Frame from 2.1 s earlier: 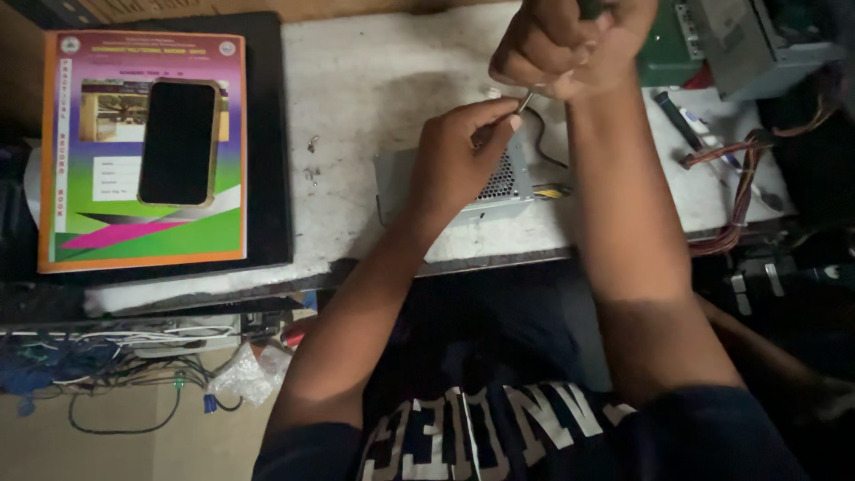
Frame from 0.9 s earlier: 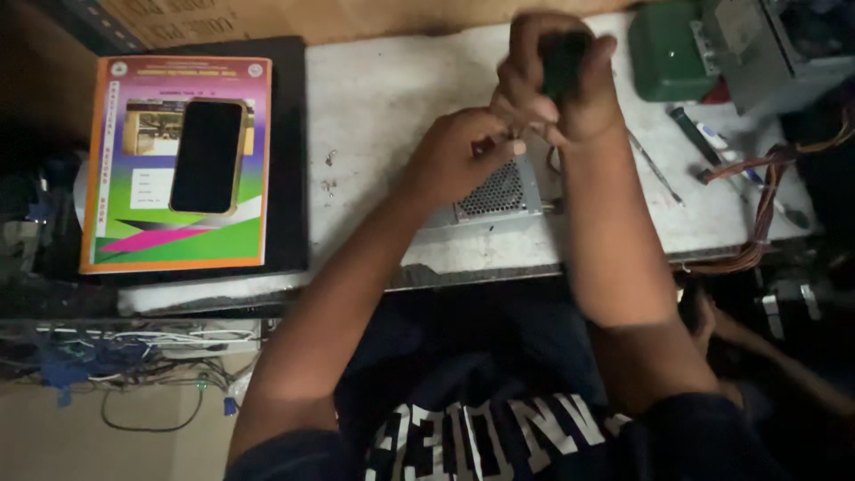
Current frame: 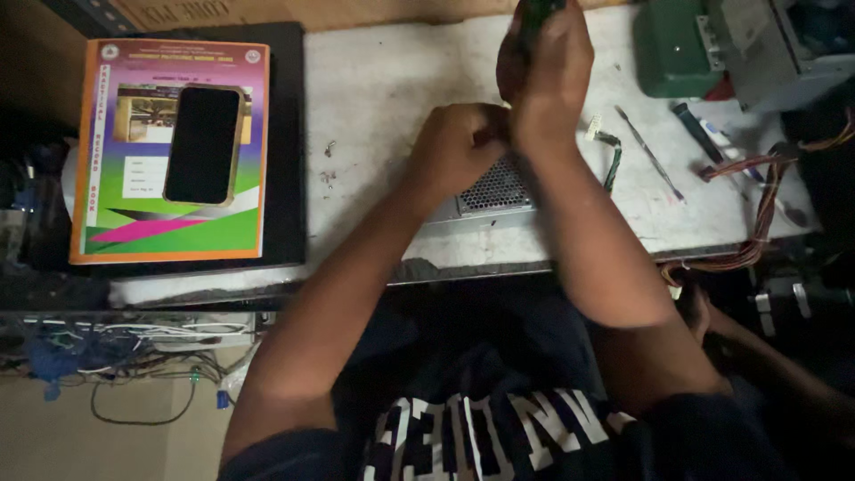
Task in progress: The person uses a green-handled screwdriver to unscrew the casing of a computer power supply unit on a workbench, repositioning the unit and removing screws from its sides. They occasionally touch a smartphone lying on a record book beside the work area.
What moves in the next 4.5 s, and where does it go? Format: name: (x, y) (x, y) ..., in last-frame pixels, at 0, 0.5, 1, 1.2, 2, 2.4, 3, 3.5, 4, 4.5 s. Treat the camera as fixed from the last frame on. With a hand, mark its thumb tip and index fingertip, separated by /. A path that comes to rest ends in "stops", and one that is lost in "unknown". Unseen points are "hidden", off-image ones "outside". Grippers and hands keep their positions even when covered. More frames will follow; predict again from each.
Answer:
green-handled screwdriver: (529, 40) (553, 62) (555, 50) (561, 52) (527, 62) (532, 51) (508, 64) (479, 58) (444, 52) (446, 42)
left hand: (504, 137)/(517, 124) (526, 134)/(526, 123) (528, 130)/(520, 122) (529, 135)/(526, 123) (521, 133)/(514, 125) (516, 139)/(506, 133) (514, 141)/(501, 137) (510, 131)/(512, 124) (498, 116)/(498, 106) (500, 118)/(499, 114)
right hand: (564, 22)/(523, 30) outside/(543, 44) outside/(558, 18) (613, 11)/(556, 38) (575, 9)/(533, 33) (547, 32)/(543, 39) (539, 23)/(514, 25) (535, 50)/(517, 48) (509, 154)/(510, 145) (603, 82)/(598, 73)

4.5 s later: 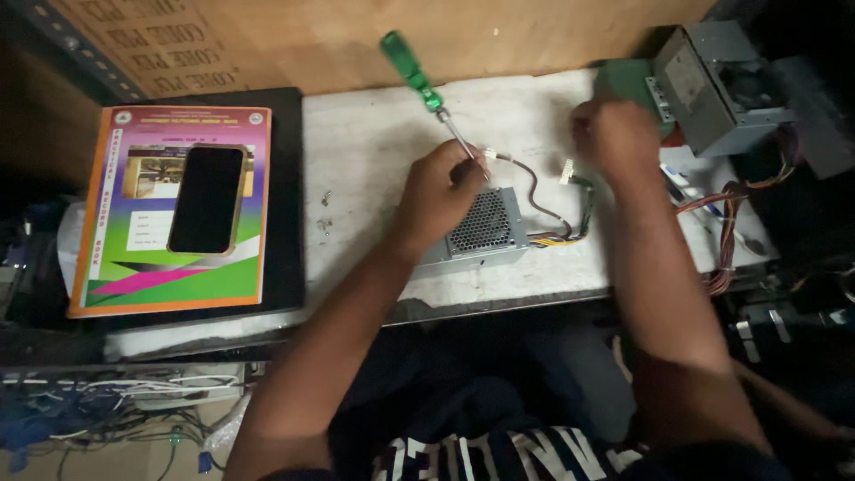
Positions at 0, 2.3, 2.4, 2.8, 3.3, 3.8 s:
green-handled screwdriver: (432, 100) (563, 137) (568, 126) (610, 123) (522, 156) (515, 162)
right hand: (575, 131)/(570, 123) (582, 104)/(579, 119) (588, 104)/(576, 107) (618, 101)/(633, 77) (504, 168)/(520, 127) (499, 177)/(503, 138)

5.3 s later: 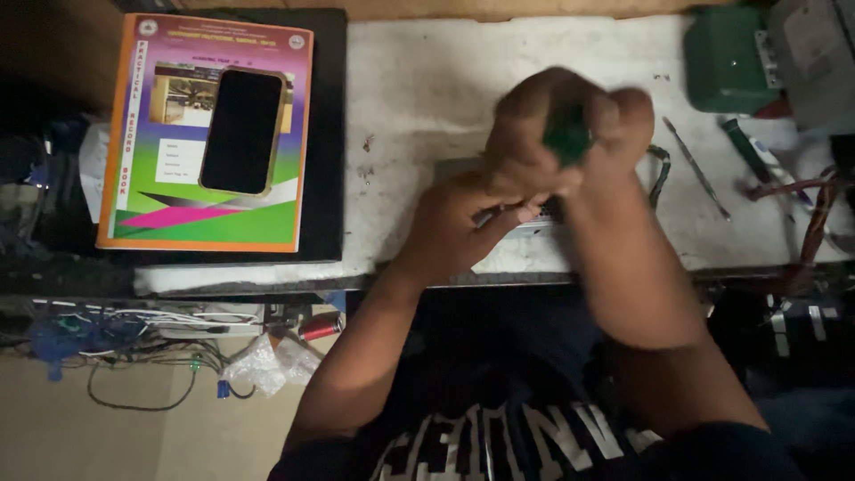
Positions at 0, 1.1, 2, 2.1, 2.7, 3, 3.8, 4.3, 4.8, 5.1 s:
green-handled screwdriver: (564, 142) (561, 124) (575, 139) (563, 137) (513, 138) (510, 126) (475, 105) (477, 105) (535, 72) (542, 72)
small metal screw: hidden hidden hidden hidden hidden (514, 219) hidden hidden (668, 79) (668, 79)
left hand: (529, 212)/(532, 194) (531, 204)/(523, 195) (526, 209)/(519, 198) (529, 208)/(515, 196) (522, 208)/(513, 189) (517, 202)/(512, 177) (502, 193)/(496, 166) (501, 186)/(495, 163) (507, 138)/(508, 126) (509, 143)/(512, 127)
right hand: (611, 108)/(557, 153) (642, 33)/(552, 114) (570, 144)/(552, 119) (533, 145)/(557, 101) (540, 198)/(530, 163) (514, 230)/(520, 198) (672, 69)/(684, 61) (639, 46)/(633, 29) (503, 91)/(523, 9) (510, 89)/(528, 15)

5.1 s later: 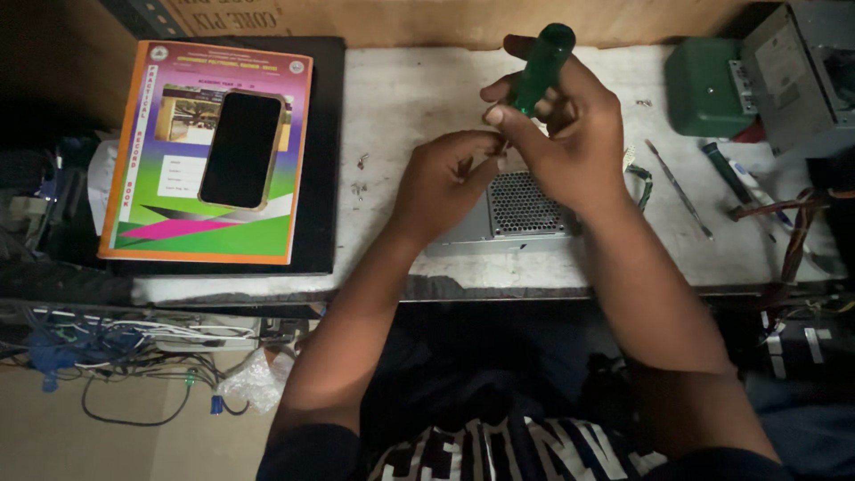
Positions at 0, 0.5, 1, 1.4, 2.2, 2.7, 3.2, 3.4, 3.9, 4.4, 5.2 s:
green-handled screwdriver: (526, 96) (528, 99) (522, 100) (530, 85) (517, 69) (530, 82) (499, 90) (503, 90) (503, 93) (505, 83) (414, 126)
left hand: (497, 162)/(501, 147) (505, 164)/(499, 153) (502, 168)/(500, 161) (515, 163)/(519, 146) (507, 157)/(497, 147) (503, 163)/(501, 151) (501, 166)/(490, 158) (502, 172)/(485, 163) (498, 165)/(490, 157) (496, 162)/(497, 142) (495, 152)/(481, 156)
right hand: (495, 111)/(510, 44) (500, 112)/(508, 39) (516, 56)/(514, 94) (545, 26)/(542, 85) (561, 20)/(510, 34) (590, 21)/(527, 55) (533, 46)/(493, 46) (528, 39)/(489, 66) (547, 8)/(492, 69) (550, 14)/(493, 17) (523, 123)/(509, 113)

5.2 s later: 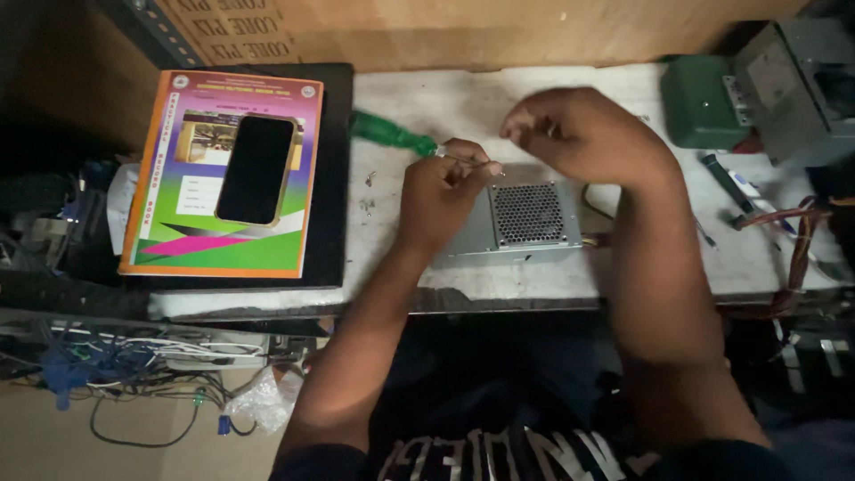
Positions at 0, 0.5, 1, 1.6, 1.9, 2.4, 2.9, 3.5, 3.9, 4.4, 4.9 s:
green-handled screwdriver: (419, 144) (410, 151) (372, 155) (365, 160) (378, 157) (402, 189) (367, 274) (383, 261) (382, 265) (370, 268) (349, 268)
perforated metal fan grille: (528, 214) (528, 214) (528, 214) (525, 217) (528, 215) (535, 211) (485, 130) (398, 108) (396, 110) (388, 107) (411, 107)
small metal screw: (493, 187) (497, 173) (560, 154) (642, 130) stops
left hand: (498, 167)/(485, 172) (487, 171)/(481, 170) (460, 163)/(451, 162) (451, 161)/(441, 156) (468, 168)/(458, 165) (497, 180)/(481, 173) (451, 268)/(438, 261) (462, 267)/(450, 260) (462, 269)/(452, 263) (454, 272)/(446, 266) (432, 272)/(424, 265)
right hand: (525, 138)/(511, 129) (502, 186)/(500, 170) (638, 120)/(632, 107) (543, 272)/(515, 187) (544, 269)/(514, 192) (562, 252)/(537, 176) (510, 160)/(487, 101) (420, 137)/(407, 89) (412, 137)/(399, 78) (406, 135)/(395, 83) (419, 132)/(410, 82)

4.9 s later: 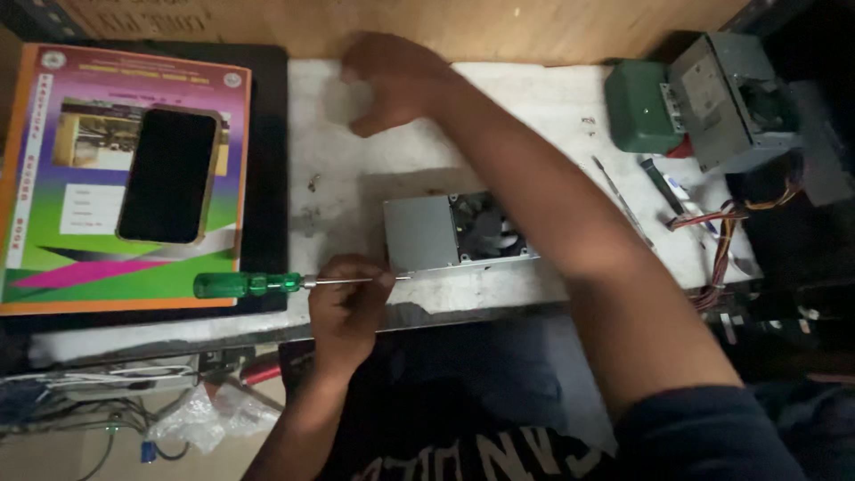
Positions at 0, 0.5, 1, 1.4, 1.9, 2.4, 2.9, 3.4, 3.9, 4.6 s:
green-handled screwdriver: (294, 282) (284, 282) (281, 275) (261, 283) (534, 164) (568, 149) (586, 162) (588, 166) (579, 164) (567, 134)
perforated metal fan grille: (355, 100) (567, 84) (565, 91) (583, 93) (583, 93) (583, 93) (583, 93) (583, 93) (583, 93) hidden
left hand: (386, 280)/(378, 274) (378, 279)/(369, 274) (372, 273)/(361, 272) (353, 269)/(342, 268) (524, 237)/(515, 219) (532, 218)/(525, 200) (538, 219)/(538, 204) (539, 221)/(536, 206) (535, 223)/(542, 208) (538, 219)/(525, 204)
right hand: (364, 126)/(353, 71) (549, 97)/(580, 60) (545, 76)/(585, 62) (568, 186)/(567, 184) (566, 232)/(618, 146) (564, 162)/(611, 121) (584, 164)/(631, 120) (590, 167)/(633, 124) (600, 160)/(626, 111) (603, 66)/(564, 106)

